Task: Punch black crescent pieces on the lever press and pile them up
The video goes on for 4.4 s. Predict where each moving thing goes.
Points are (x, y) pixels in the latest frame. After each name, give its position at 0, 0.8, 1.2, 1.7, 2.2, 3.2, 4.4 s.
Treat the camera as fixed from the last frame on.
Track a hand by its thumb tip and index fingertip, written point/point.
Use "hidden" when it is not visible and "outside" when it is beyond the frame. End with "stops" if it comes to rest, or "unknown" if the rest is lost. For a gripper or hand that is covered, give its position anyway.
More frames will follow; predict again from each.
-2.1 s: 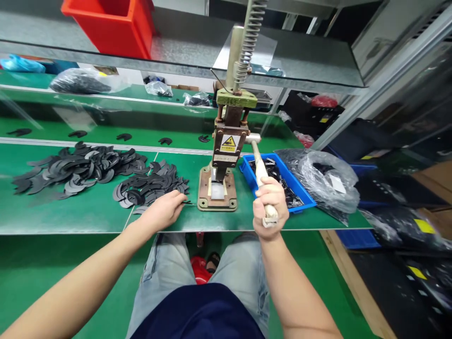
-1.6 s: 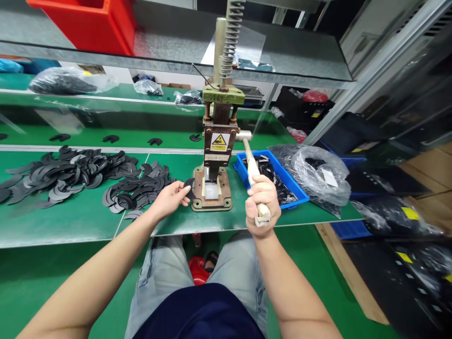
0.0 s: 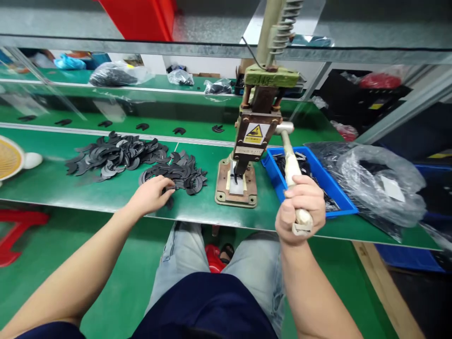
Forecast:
press lever with wrapped handle: (294, 176) (292, 175) (292, 175) (291, 176) (292, 176) (291, 174) (359, 110)
black crescent piece: (235, 177) (235, 177) (235, 177) (235, 177) (235, 177) (235, 177) (237, 207)
black crescent piece: hidden (181, 198) (203, 193) (212, 184) (228, 175) (227, 174) (223, 206)
left hand: (173, 189)/(172, 187) (176, 200)/(178, 198) (199, 194)/(201, 195) (217, 179)/(209, 183) (234, 174)/(226, 174) (234, 174)/(225, 174) (233, 205)/(219, 207)
right hand: (283, 201)/(287, 205) (284, 201)/(287, 205) (285, 202)/(287, 205) (285, 202)/(288, 206) (286, 203)/(288, 206) (287, 201)/(290, 205) (229, 208)/(231, 207)

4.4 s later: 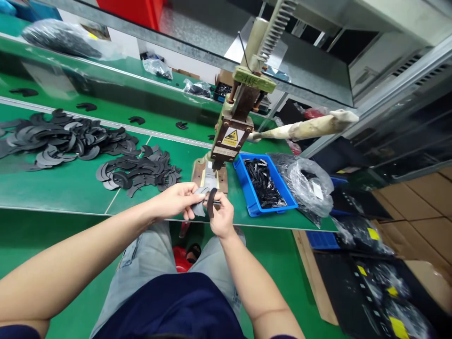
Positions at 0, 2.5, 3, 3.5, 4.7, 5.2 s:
thin black strip: hidden hidden (260, 190) (259, 199) (208, 220) (210, 174)
right hand: (204, 202)/(206, 202) (257, 198)/(258, 189) (260, 195)/(258, 193) (263, 195)/(263, 192) (218, 221)/(212, 212) (304, 139)/(319, 104)

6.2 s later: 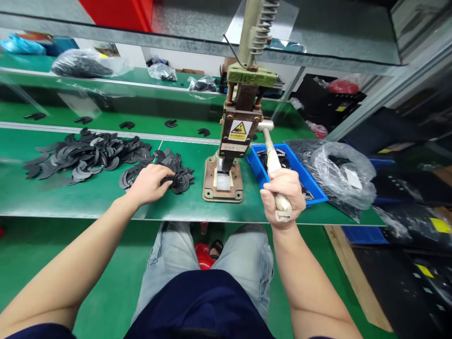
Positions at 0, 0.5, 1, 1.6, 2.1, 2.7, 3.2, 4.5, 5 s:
black crescent piece: hidden hidden (184, 167) (204, 174) (215, 172) (218, 173) (223, 171) stops
black crescent piece: hidden hidden hidden hidden hidden hidden hidden (187, 177) (215, 169)
left hand: (171, 181)/(175, 175) (180, 186)/(186, 181) (188, 163)/(183, 165) (206, 171)/(208, 170) (223, 170)/(215, 169) (226, 173)/(221, 172) (233, 172)/(226, 170) (191, 176)/(184, 179) (218, 170)/(213, 173)
right hand: (263, 191)/(268, 188) (269, 196)/(268, 194) (269, 194)/(269, 194) (269, 194)/(270, 196) (270, 195)/(269, 196) (270, 194)/(271, 196) stops

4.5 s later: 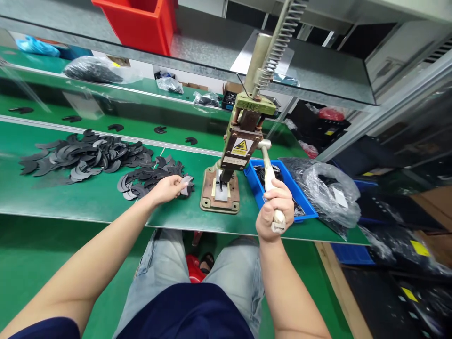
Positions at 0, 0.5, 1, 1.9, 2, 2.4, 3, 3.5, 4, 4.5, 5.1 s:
press lever with wrapped handle: (270, 183) (270, 183) (269, 181) (316, 140) stops
black crescent piece: (221, 185) (221, 185) (221, 185) (223, 207) (226, 208) (219, 208) (223, 218) (245, 201) hidden hidden hidden
black crescent piece: (186, 185) (213, 179) (213, 179) (213, 203) (215, 205) (213, 207) (221, 217) (240, 199) hidden hidden hidden
left hand: (190, 184)/(183, 187) (216, 181)/(211, 183) (220, 182)/(210, 183) (221, 206)/(208, 209) (223, 208)/(213, 212) (220, 203)/(210, 203) (227, 213)/(221, 210) (212, 215)/(203, 221) (212, 223)/(202, 229) (212, 222)/(206, 219) (210, 227)/(203, 229)
right hand: (267, 204)/(266, 206) (267, 205)/(266, 207) (269, 204)/(267, 208) (216, 208)/(218, 207) (219, 209)/(219, 209) (224, 214)/(222, 212) (230, 226)/(227, 222) (251, 196)/(248, 195) (279, 146)/(281, 143) (264, 205)/(266, 199) (284, 195)/(282, 192)

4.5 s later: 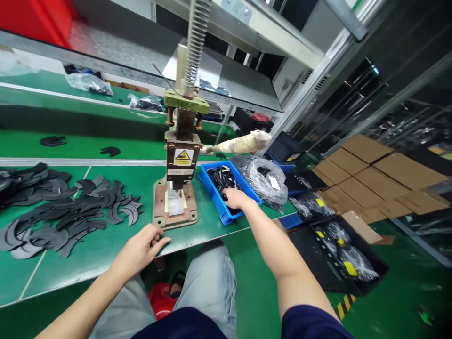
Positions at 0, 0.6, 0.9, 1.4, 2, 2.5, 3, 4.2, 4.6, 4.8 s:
press lever with wrapped handle: (239, 145) (239, 145) (239, 145) (239, 145) (239, 145) (238, 146) (218, 187) stops
thin black strip: hidden (235, 190) (217, 207) (189, 249) (183, 227) (171, 193) (170, 195) hidden hidden hidden
black crescent piece: hidden hidden hidden hidden hidden hidden hidden (139, 202) (168, 194) (170, 194)
left hand: (169, 239)/(162, 237) (167, 245)/(159, 250) (171, 243)/(168, 242) (179, 259)/(177, 256) (178, 240)/(176, 231) (170, 195)/(171, 195) (168, 196)/(172, 195) (140, 200)/(134, 201) (173, 190)/(165, 192) (175, 192)/(167, 190)
right hand: (221, 203)/(222, 196) (235, 190)/(233, 187) (222, 205)/(218, 204) (195, 250)/(190, 244) (196, 233)/(189, 231) (232, 157)/(241, 128) (211, 213)/(215, 214) stops

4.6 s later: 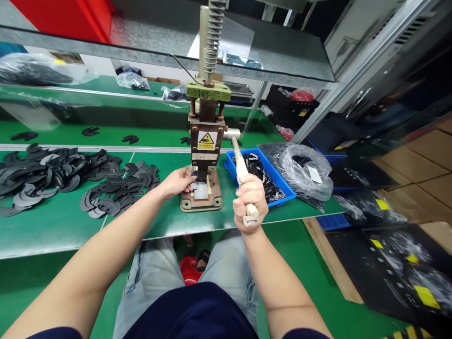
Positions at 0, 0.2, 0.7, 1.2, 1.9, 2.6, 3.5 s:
press lever with wrapped handle: (242, 173) (243, 173) (243, 173) (243, 173) (243, 172) (244, 173) (276, 119)
black crescent piece: (194, 181) (196, 181) (198, 181) (198, 181) (198, 181) (198, 181) (193, 192)
black crescent piece: hidden hidden hidden (176, 176) (186, 176) (190, 179) (183, 192)
left hand: (199, 178)/(192, 178) (201, 179)/(193, 177) (191, 173)/(187, 176) (179, 183)/(178, 173) (192, 178)/(185, 178) (196, 179)/(189, 179) (190, 191)/(180, 195)
right hand: (236, 200)/(239, 203) (236, 199)/(238, 202) (234, 200)/(238, 202) (235, 199)/(238, 202) (235, 197)/(239, 202) (236, 195)/(239, 200) (213, 198)/(217, 189)

